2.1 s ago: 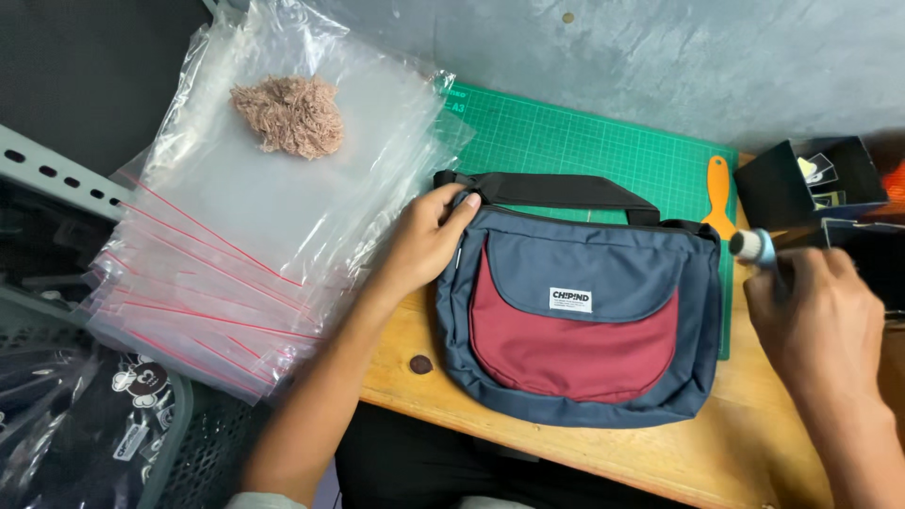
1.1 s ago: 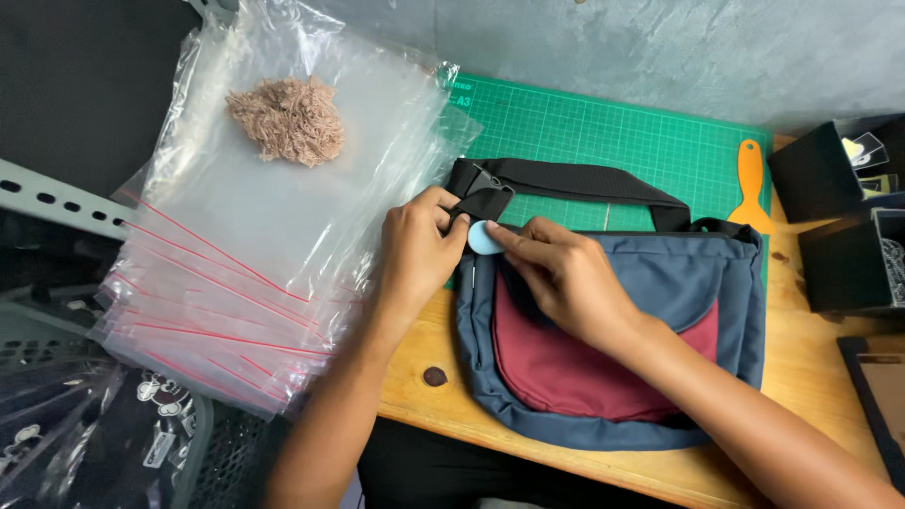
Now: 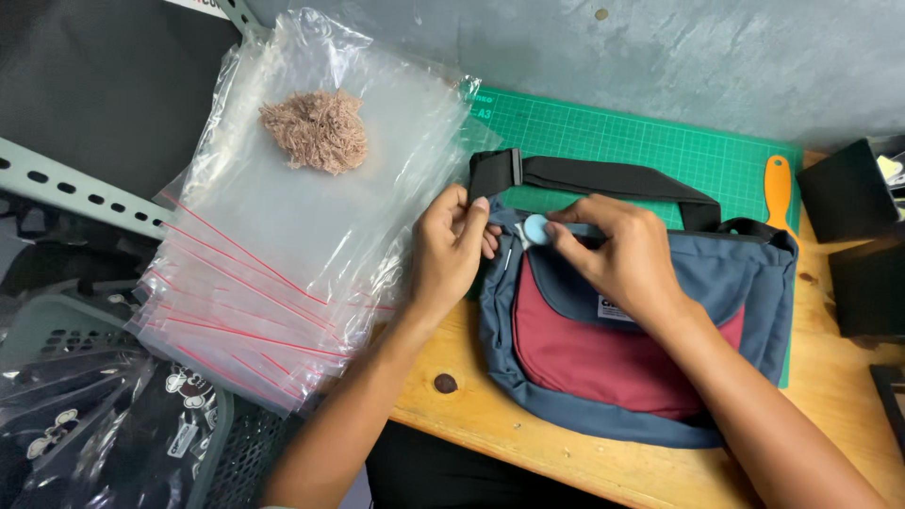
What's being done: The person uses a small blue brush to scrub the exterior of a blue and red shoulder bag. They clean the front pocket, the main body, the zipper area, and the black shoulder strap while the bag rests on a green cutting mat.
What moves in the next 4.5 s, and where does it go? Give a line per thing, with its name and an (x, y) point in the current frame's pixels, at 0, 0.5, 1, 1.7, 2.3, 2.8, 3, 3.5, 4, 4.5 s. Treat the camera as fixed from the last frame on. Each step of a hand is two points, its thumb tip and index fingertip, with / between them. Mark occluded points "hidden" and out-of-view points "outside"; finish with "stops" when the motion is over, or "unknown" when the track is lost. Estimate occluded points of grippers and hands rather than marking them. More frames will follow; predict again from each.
blue and red shoulder bag: (632, 325) (633, 324) (647, 324) (653, 323) (656, 326) (660, 322) (666, 323) (667, 321) (662, 324) (612, 313)
small blue brush: (559, 230) (542, 234) (559, 215) (555, 198) (555, 215) (582, 223) (537, 224) (557, 222) (607, 227) (640, 236)
left hand: (480, 207)/(484, 223) (475, 204)/(474, 186) (487, 213)/(490, 180) (496, 219)/(509, 188) (501, 218)/(523, 189) (493, 208)/(512, 182) (494, 209)/(516, 187) (498, 215)/(491, 153) (510, 228)/(505, 155) (462, 188)/(437, 145)
right hand: (550, 229)/(556, 227) (533, 239)/(534, 232) (547, 218)/(548, 209) (550, 201)/(548, 185) (544, 217)/(544, 204) (576, 224)/(580, 215) (527, 224)/(529, 217) (553, 226)/(554, 216) (611, 234)/(608, 213) (649, 229)/(652, 220)

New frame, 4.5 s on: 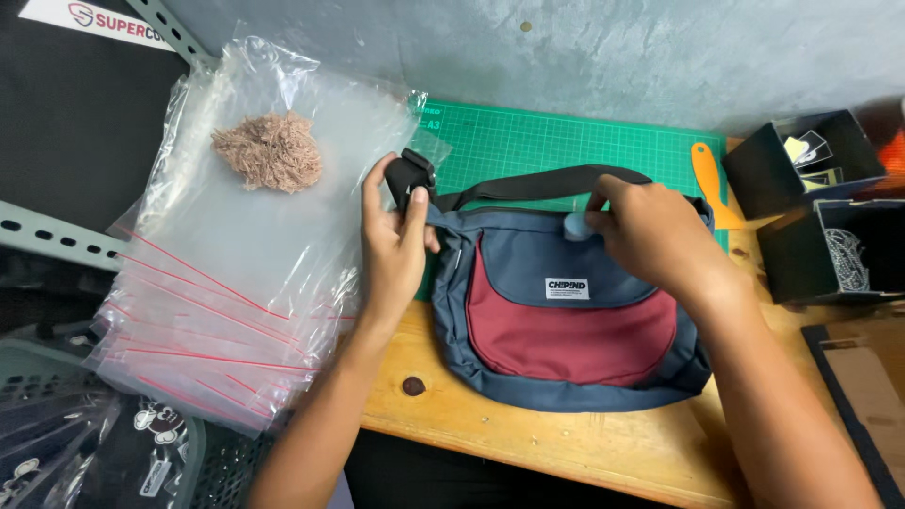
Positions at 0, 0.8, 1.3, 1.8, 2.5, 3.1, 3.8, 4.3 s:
blue and red shoulder bag: (568, 300) (575, 309) (566, 310) (568, 309) (508, 339) (514, 339) stops
small blue brush: (590, 226) (533, 234) (658, 251) (726, 234) (723, 235) (724, 273) (703, 287) (684, 292)
left hand: (416, 193)/(390, 154) (497, 271)/(504, 248) (486, 271)/(511, 244) (606, 304)/(630, 266) (619, 298)/(650, 281) (629, 291)/(628, 311) stops
right hand: (597, 219)/(599, 211) (533, 241)/(532, 226) (658, 259)/(659, 247) (702, 233)/(744, 195) (703, 245)/(717, 217) (704, 277)/(722, 273) (684, 295)/(690, 280) (666, 303)/(667, 293)

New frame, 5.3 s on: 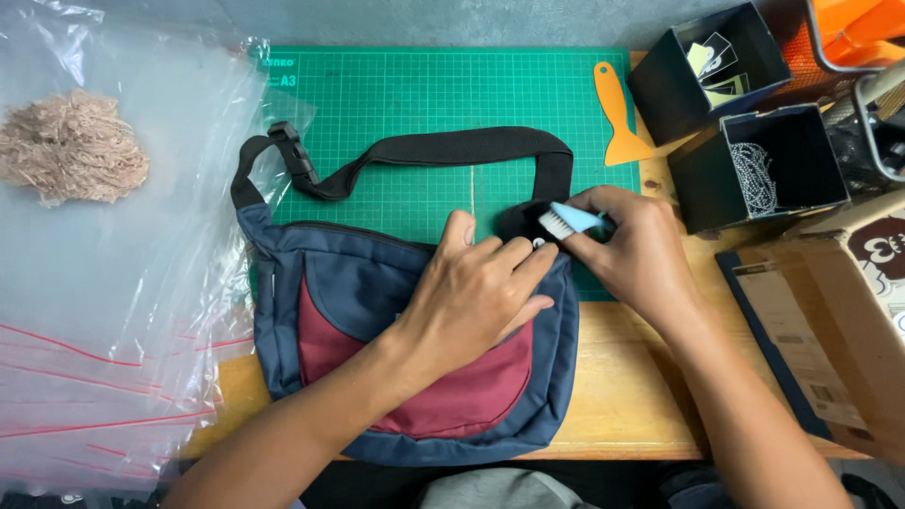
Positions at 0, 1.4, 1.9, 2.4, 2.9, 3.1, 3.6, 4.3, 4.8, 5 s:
blue and red shoulder bag: (414, 338) (397, 336) stops
small blue brush: (584, 219) (575, 252) (591, 238) (574, 232) (579, 249) (568, 236) (560, 256) (586, 260) (607, 244) (578, 238)
left hand: (550, 304)/(552, 245) (521, 264)/(521, 288) (527, 262)/(515, 278) (528, 253)/(514, 267) (530, 250)/(519, 263) (529, 254)/(517, 265) (529, 276)/(521, 287) (532, 270)/(515, 285) (533, 266)/(515, 276) (525, 251)/(502, 262)
right hand: (559, 228)/(566, 216) (557, 255)/(563, 253) (581, 243)/(588, 239) (562, 234)/(567, 229) (566, 251)/(577, 250) (554, 233)/(560, 237) (553, 254)/(555, 258) (572, 264)/(581, 265) (588, 252)/(597, 249) (566, 248)/(573, 236)

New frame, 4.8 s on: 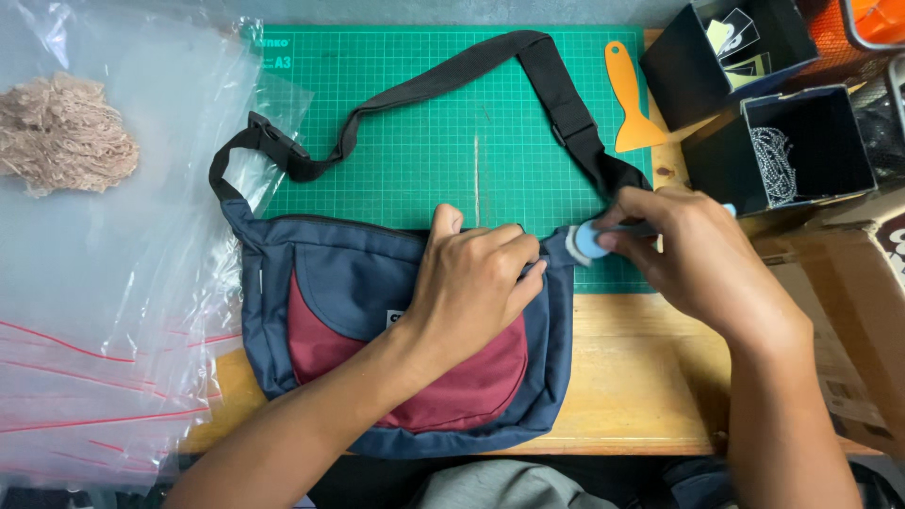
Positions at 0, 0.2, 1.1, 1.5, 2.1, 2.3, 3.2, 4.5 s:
blue and red shoulder bag: (407, 331) (406, 330) (404, 328) (404, 325) (405, 306) (405, 299) stops
small blue brush: (619, 235) (590, 229) (614, 193) (581, 260) (598, 198) (564, 205) (547, 262) (570, 345)
left hand: (542, 258)/(524, 269) (534, 242)/(511, 254) (533, 233)/(512, 247) (535, 230)/(514, 233) (485, 250)/(496, 206) (478, 239)/(471, 231) (496, 250)/(475, 247) (500, 237)/(481, 231)
right hand: (600, 243)/(609, 240) (577, 239)/(585, 227) (590, 185)/(603, 185) (568, 265)/(570, 249) (581, 207)/(591, 184) (569, 217)/(553, 197) (551, 269)/(553, 274) (567, 362)/(546, 353)

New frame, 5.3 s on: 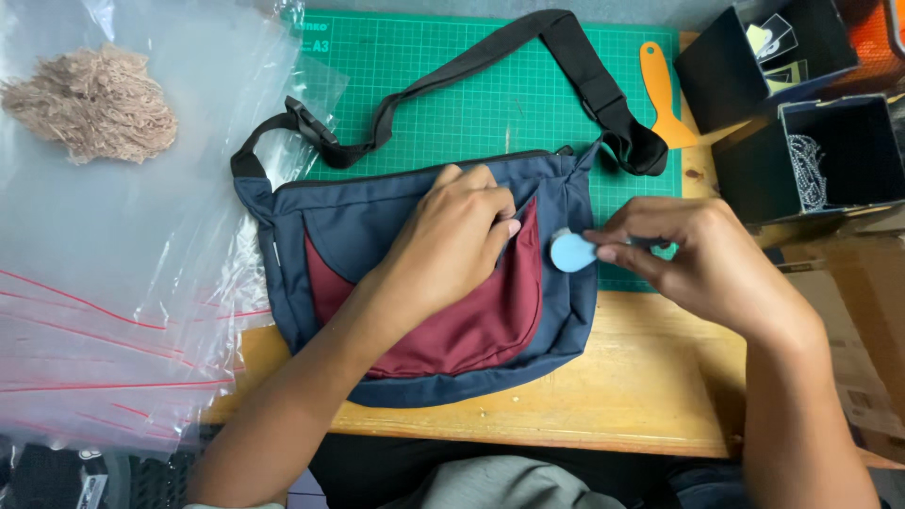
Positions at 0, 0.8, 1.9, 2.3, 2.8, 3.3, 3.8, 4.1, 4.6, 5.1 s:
blue and red shoulder bag: (428, 280) (430, 282) (473, 251) (463, 260) (455, 265) (465, 264) (472, 266) (472, 258) (457, 268) (454, 274)
small blue brush: (597, 247) (629, 162) (383, 217) (532, 170) (540, 227) (426, 239) (445, 237) (354, 212) (348, 202) (341, 269)
left hand: (517, 224)/(505, 230) (495, 209)/(481, 239) (450, 321)/(389, 258) (438, 333)/(384, 281) (434, 331)/(379, 251) (422, 328)/(391, 251) (419, 322)/(373, 255) (328, 287)/(312, 252) (299, 295)/(282, 263) (292, 294)/(275, 261)
right hand: (596, 257)/(596, 258) (636, 176)/(626, 150) (406, 234)/(401, 223) (546, 189)/(536, 174) (561, 238)/(544, 234) (435, 248)/(420, 234) (461, 244)/(440, 232) (362, 215)/(361, 217) (358, 201)/(357, 203) (350, 265)/(346, 268)

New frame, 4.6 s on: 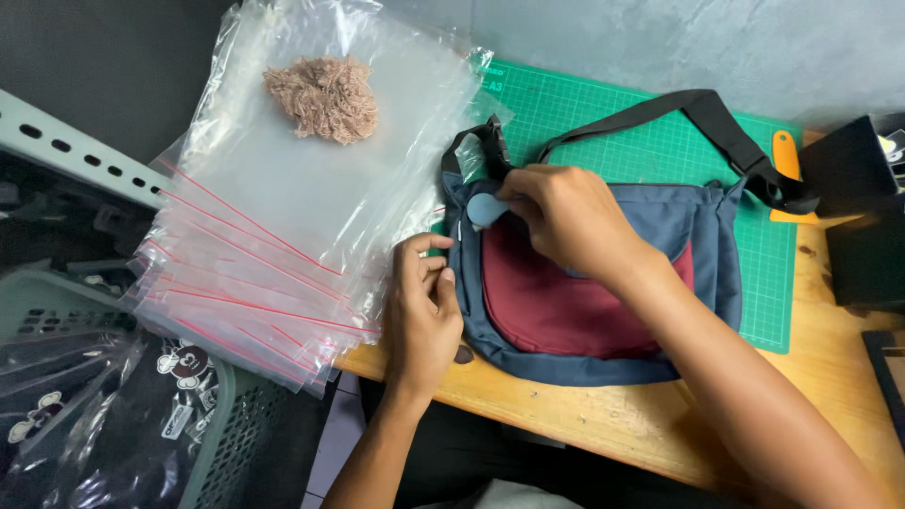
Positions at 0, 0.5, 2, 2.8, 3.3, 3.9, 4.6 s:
blue and red shoulder bag: (591, 279) (593, 280) (601, 309) (590, 301) (602, 302) (594, 294) (595, 290)
small blue brush: (502, 206) (489, 259) (736, 375) (775, 279) (626, 275) (633, 234) (551, 256)
left hand: (443, 274)/(443, 243) (442, 271)/(443, 239) (548, 359)/(591, 316) (537, 345)/(578, 308) (555, 348)/(587, 319) (544, 347)/(559, 290) (552, 345)/(537, 267)
right hand: (511, 208)/(510, 208) (498, 257)/(492, 259) (747, 373)/(720, 370) (781, 289)/(775, 272) (643, 279)/(630, 276) (643, 243)/(639, 236) (562, 258)/(552, 262)

